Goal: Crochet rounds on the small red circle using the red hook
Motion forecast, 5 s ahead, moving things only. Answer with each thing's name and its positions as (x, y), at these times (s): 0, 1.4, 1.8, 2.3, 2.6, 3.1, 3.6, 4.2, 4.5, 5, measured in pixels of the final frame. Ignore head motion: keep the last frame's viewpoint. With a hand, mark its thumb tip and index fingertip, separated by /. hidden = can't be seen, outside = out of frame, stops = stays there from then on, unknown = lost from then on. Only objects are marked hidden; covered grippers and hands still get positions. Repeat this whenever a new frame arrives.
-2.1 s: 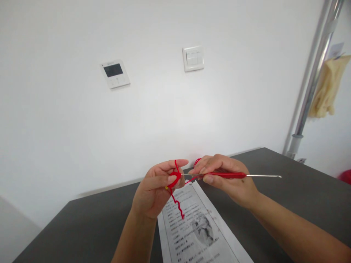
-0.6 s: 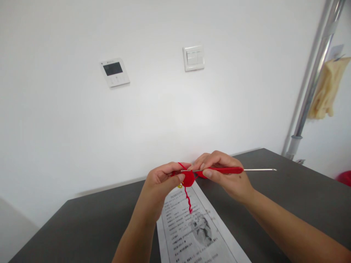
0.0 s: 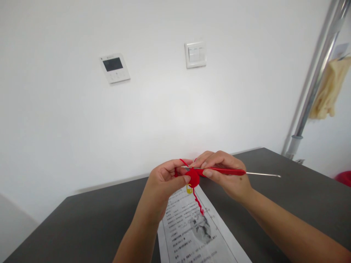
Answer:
red-handled crochet hook: (228, 172) (235, 169) (241, 176) (240, 184) (240, 187) (235, 193) (222, 189) (215, 191) (216, 188) (220, 178)
small red crocheted circle: (192, 178) (190, 183) (190, 183) (190, 181) (190, 181) (196, 180) (188, 172) (189, 168) (185, 169) (180, 165)
left hand: (196, 176)/(195, 165) (190, 177)/(191, 166) (188, 178)/(192, 167) (184, 177)/(192, 171) (182, 176)/(192, 171) (185, 176)/(190, 166) (186, 166)/(181, 153) (186, 164)/(181, 149) (181, 166)/(185, 152) (174, 162)/(182, 155)
right hand: (204, 173)/(205, 171) (213, 174)/(213, 174) (209, 181)/(211, 183) (206, 182)/(207, 187) (206, 184)/(206, 190) (202, 189)/(204, 189) (200, 183)/(196, 180) (196, 178)/(193, 178) (194, 178)/(188, 177) (199, 174)/(190, 174)

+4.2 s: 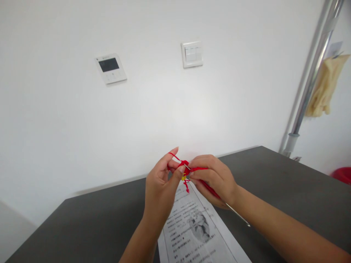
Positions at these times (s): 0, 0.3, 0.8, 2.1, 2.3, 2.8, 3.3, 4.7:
red-handled crochet hook: (211, 191) (211, 188) (216, 178) (220, 177) (216, 179) (214, 188) (216, 182) (221, 185)
small red crocheted circle: (185, 168) (182, 169) (177, 165) (182, 174) (184, 174) (182, 175) (176, 178) (186, 179)
left hand: (182, 164)/(177, 149) (178, 166)/(181, 152) (171, 163)/(179, 155) (186, 171)/(183, 156) (187, 171)/(182, 155) (186, 172)/(189, 159) (183, 173)/(185, 156) (197, 179)/(197, 163)
right hand: (192, 177)/(189, 178) (190, 178)/(184, 177) (195, 174)/(186, 174) (194, 176)/(188, 177) (193, 176)/(188, 175) (189, 181)/(184, 179) (193, 180)/(187, 179) (197, 185)/(191, 182)

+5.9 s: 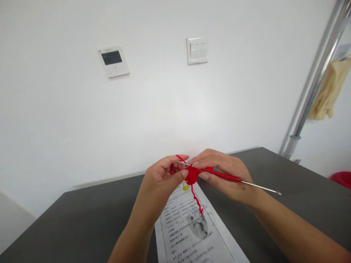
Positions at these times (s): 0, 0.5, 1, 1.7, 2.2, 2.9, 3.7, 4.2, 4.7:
red-handled crochet hook: (225, 176) (226, 172) (226, 168) (236, 170) (240, 176) (226, 184) (226, 185) (212, 184) (213, 171)
small red crocheted circle: (191, 175) (189, 174) (187, 173) (187, 178) (187, 175) (188, 175) (192, 170) (185, 163) (176, 159)
left hand: (191, 170)/(190, 159) (187, 169)/(187, 157) (186, 168)/(186, 156) (183, 171)/(188, 162) (182, 169)/(187, 162) (181, 168)/(191, 165) (192, 162)/(185, 148) (182, 160)/(180, 147) (173, 157)/(178, 155)
right hand: (198, 175)/(191, 172) (202, 172)/(195, 170) (205, 169)/(198, 167) (214, 173)/(204, 178) (209, 173)/(204, 181) (200, 178)/(192, 181) (202, 176)/(196, 175) (192, 173)/(188, 170) (192, 165)/(187, 165)

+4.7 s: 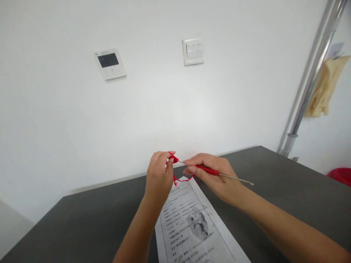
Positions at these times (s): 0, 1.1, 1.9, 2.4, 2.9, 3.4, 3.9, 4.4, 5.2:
red-handled crochet hook: (211, 171) (215, 174) (212, 182) (222, 174) (221, 164) (221, 183) (221, 183) (221, 170) (224, 167)
small red crocheted circle: (174, 160) (184, 171) (179, 179) (168, 177) (173, 175) (181, 174) (184, 176) (186, 176) (183, 181)
left hand: (172, 158)/(177, 156) (188, 167)/(182, 151) (184, 176)/(191, 164) (173, 171)/(179, 154) (180, 175)/(182, 163) (188, 172)/(187, 157) (193, 175)/(191, 157) (187, 171)/(186, 159) (184, 176)/(186, 164)
right hand: (191, 166)/(186, 166) (192, 172)/(185, 172) (190, 180)/(184, 176) (199, 176)/(191, 174) (206, 167)/(200, 166) (199, 178)/(187, 179) (195, 180)/(188, 180) (199, 173)/(194, 170) (206, 173)/(203, 172)

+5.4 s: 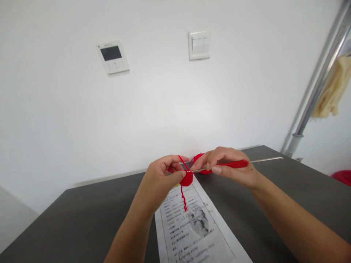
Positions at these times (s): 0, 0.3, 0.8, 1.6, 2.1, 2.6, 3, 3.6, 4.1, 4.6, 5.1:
red-handled crochet hook: (233, 164) (237, 169) (226, 178) (214, 188) (216, 174) (220, 155) (221, 180) (225, 171) (236, 172) (232, 177) (212, 193)
small red crocheted circle: (186, 178) (187, 178) (188, 172) (190, 164) (178, 159) (183, 166) (184, 173) (182, 167) (187, 173) (189, 178) (187, 167)
left hand: (188, 173)/(191, 162) (187, 172)/(189, 161) (185, 167)/(186, 156) (192, 160)/(187, 148) (174, 158)/(178, 147) (182, 163)/(183, 154) (189, 172)/(190, 163) (177, 154)/(182, 160) (183, 162)/(182, 144) (191, 172)/(189, 155) (190, 164)/(182, 145)
right hand: (212, 170)/(210, 172) (208, 171)/(206, 176) (201, 175)/(195, 179) (196, 172)/(190, 165) (195, 168)/(186, 165) (200, 158)/(197, 159) (197, 175)/(185, 173) (200, 169)/(191, 170) (212, 174)/(201, 174) (205, 177)/(198, 178) (189, 177)/(184, 178)

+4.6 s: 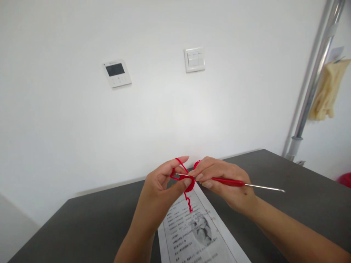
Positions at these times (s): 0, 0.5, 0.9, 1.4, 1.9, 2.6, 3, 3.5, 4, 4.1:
red-handled crochet hook: (227, 182) (211, 198) (219, 185) (228, 179) (224, 168) (217, 170) (217, 168) (219, 151) (228, 141) (228, 141)
small red crocheted circle: (189, 184) (187, 174) (181, 183) (171, 179) (183, 174) (184, 174) (184, 172) (199, 155) (215, 133) (216, 132)
left hand: (190, 178)/(188, 161) (189, 170)/(181, 152) (187, 180)/(194, 165) (176, 176)/(184, 159) (188, 174)/(186, 170) (190, 176)/(188, 154) (188, 170)/(188, 157) (184, 168)/(182, 163) (159, 165)/(159, 149) (156, 164)/(156, 148)
right hand: (202, 183)/(196, 183) (189, 183)/(184, 184) (194, 184)/(189, 184) (203, 182)/(198, 182) (203, 168)/(200, 168) (195, 171)/(191, 171) (195, 167)/(190, 167) (208, 147)/(205, 149) (220, 133)/(221, 133) (220, 133)/(221, 133)

